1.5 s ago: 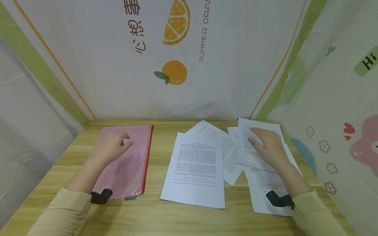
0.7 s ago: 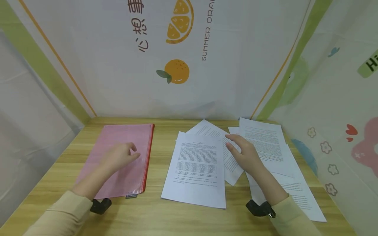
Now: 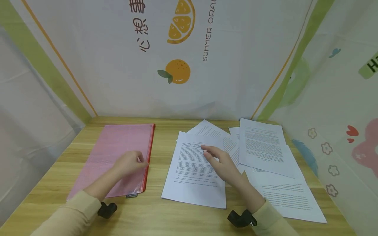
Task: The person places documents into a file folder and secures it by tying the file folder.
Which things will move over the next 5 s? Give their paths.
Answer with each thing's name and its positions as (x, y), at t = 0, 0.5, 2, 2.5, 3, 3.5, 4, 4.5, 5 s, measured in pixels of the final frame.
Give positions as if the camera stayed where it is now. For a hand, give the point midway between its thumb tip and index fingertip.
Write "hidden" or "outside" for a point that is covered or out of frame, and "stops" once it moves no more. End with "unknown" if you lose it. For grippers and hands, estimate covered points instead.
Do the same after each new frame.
pink zipper file folder: (118, 160) (117, 160) (117, 160) (119, 160) (127, 160) (130, 158) (131, 157) (134, 155) (142, 153)
left hand: (142, 165) (144, 169) (138, 164) (136, 161) (136, 162) (133, 160) (131, 159) (132, 161) (135, 164)
right hand: (199, 150) (186, 155) (164, 164) (156, 167) (152, 161) (153, 162) (156, 161) (158, 160) (161, 159)

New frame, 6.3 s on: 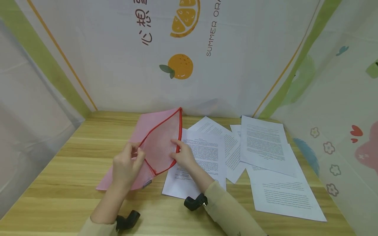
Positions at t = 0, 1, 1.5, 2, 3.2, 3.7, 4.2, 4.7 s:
pink zipper file folder: (148, 149) (153, 148) (155, 146) (155, 146) (150, 146) stops
left hand: (136, 149) (143, 147) (139, 142) stops
right hand: (167, 147) (170, 144) (173, 143) (174, 144) (200, 141) (218, 141) (223, 147) (222, 151)

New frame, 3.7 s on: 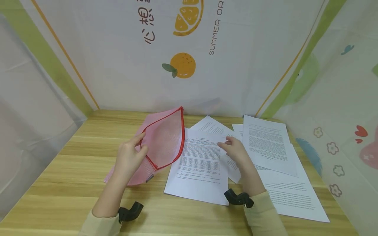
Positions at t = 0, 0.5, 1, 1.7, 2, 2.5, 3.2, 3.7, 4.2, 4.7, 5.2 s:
stack of printed white documents: (199, 165) (199, 165) (198, 165) (196, 166) (195, 166) (196, 164) (213, 148) (215, 139) (208, 140) (202, 145) (199, 156)
right hand: (220, 141) (225, 147) (224, 150) (223, 149) (218, 151) (220, 148) (239, 136) (245, 131) (238, 130) (231, 133) (225, 135)

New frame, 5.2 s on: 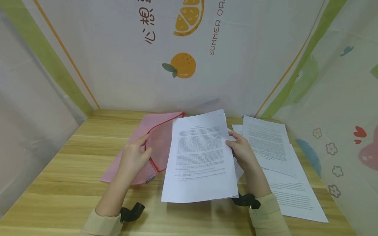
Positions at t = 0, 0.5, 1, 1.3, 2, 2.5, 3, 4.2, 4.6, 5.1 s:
stack of printed white documents: (198, 156) (202, 149) (205, 143) (203, 139) (204, 139) (192, 147) (187, 152) (184, 149) (178, 152) (169, 153)
left hand: (145, 141) (149, 144) (151, 146) (151, 146) (151, 145) (152, 145) (154, 146) (156, 146) (161, 149) (164, 152)
right hand: (224, 136) (228, 135) (230, 137) (229, 139) (228, 138) (218, 136) (208, 141) (204, 144) (194, 146) (186, 147)

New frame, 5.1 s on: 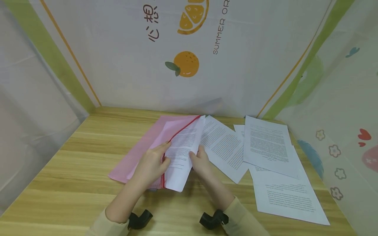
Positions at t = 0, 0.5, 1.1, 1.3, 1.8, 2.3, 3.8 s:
stack of printed white documents: (171, 152) (164, 151) (159, 151) stops
right hand: (188, 146) (181, 146) (173, 145) (173, 147) (181, 148) (196, 147) (269, 146)

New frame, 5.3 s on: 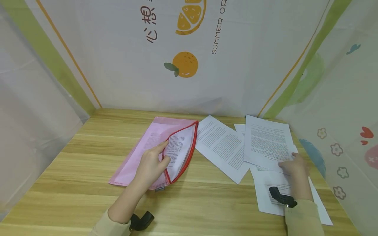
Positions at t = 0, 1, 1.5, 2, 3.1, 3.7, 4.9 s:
stack of printed white documents: (269, 144) hidden hidden hidden (264, 130) (251, 135) (233, 142)

